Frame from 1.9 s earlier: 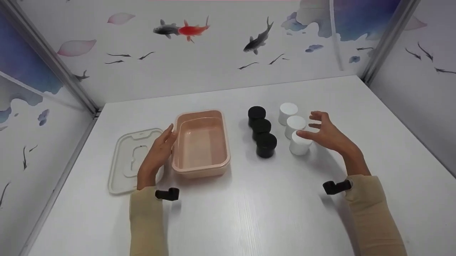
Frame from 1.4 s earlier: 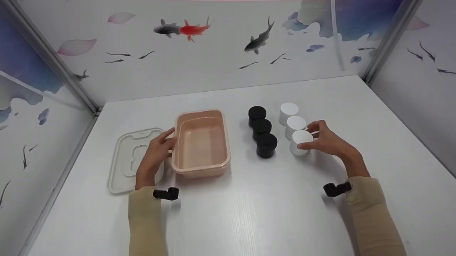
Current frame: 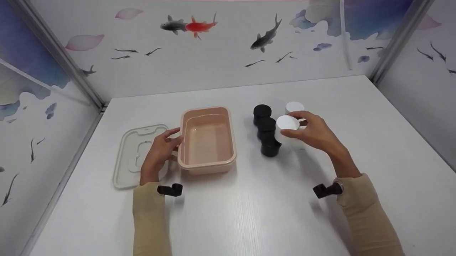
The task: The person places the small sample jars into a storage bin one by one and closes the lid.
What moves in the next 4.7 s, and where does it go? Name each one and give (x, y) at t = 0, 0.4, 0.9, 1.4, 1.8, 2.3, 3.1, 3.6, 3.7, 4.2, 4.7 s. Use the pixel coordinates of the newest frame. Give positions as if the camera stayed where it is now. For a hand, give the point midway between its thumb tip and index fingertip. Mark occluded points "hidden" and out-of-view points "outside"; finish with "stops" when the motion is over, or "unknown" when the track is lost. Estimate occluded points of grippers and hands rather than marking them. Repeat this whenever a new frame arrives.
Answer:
small white jar: (286, 129) (271, 121) (249, 111) (221, 103) (204, 109) (197, 117) (197, 128) stops
right hand: (287, 126) (272, 117) (250, 108) (221, 102) (205, 108) (200, 113) (199, 126) (197, 125) (198, 123) (198, 112) (214, 119)

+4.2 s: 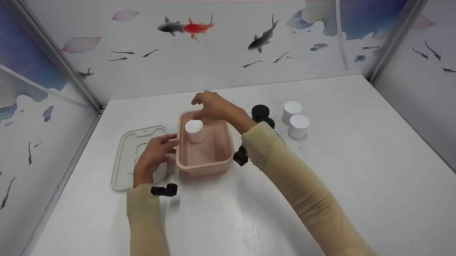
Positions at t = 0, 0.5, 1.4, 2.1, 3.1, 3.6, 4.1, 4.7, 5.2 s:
small white jar: (299, 126) (299, 126) (299, 126) (299, 126) (299, 125) (298, 122) (298, 108) (285, 103) (264, 109)
right hand: (197, 113) (213, 119) (273, 109) (303, 108) (301, 123) (300, 120) (298, 107) (286, 103) (268, 106)

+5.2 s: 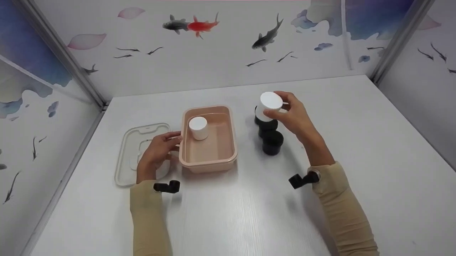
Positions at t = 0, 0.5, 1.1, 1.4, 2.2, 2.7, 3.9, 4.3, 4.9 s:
small white jar: (269, 106) (242, 107) (218, 107) (207, 116) (195, 128) (194, 139) (199, 142) stops
right hand: (272, 105) (245, 105) (222, 106) (211, 115) (197, 129) (200, 140) (206, 134) (231, 123) (263, 111)

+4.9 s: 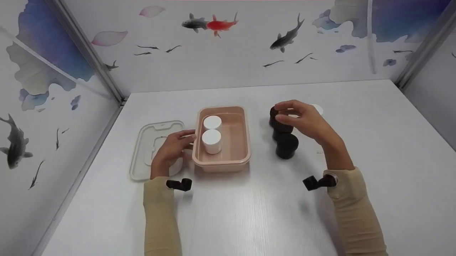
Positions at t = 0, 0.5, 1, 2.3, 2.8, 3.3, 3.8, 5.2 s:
small white jar: (316, 110) (316, 110) (316, 110) (310, 113) (299, 104) (286, 103) (266, 111) (218, 144)
right hand: (279, 113) (306, 104) (320, 107) (314, 109) (304, 101) (290, 101) (269, 109) (220, 143)

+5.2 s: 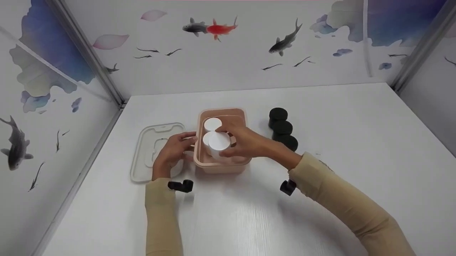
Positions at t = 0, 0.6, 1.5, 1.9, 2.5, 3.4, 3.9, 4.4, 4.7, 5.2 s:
small white jar: (219, 145) (212, 150) (209, 155) stops
right hand: (221, 144) (214, 150) (212, 158) (214, 155) (236, 143) (273, 142) (288, 139) (290, 143) (288, 145) (285, 146)

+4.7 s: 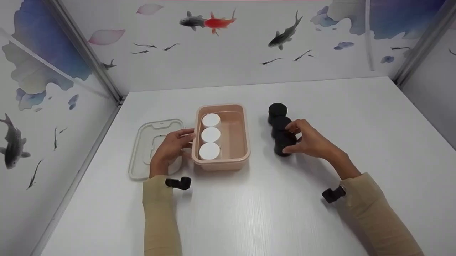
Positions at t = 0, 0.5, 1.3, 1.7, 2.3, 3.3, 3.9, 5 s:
small black jar: (284, 144) (282, 145) (252, 128) (234, 121) (227, 120) (227, 123) (230, 126) (231, 125)
right hand: (287, 141) (284, 142) (254, 127) (235, 119) (230, 117) (231, 122) (231, 118) (255, 118)

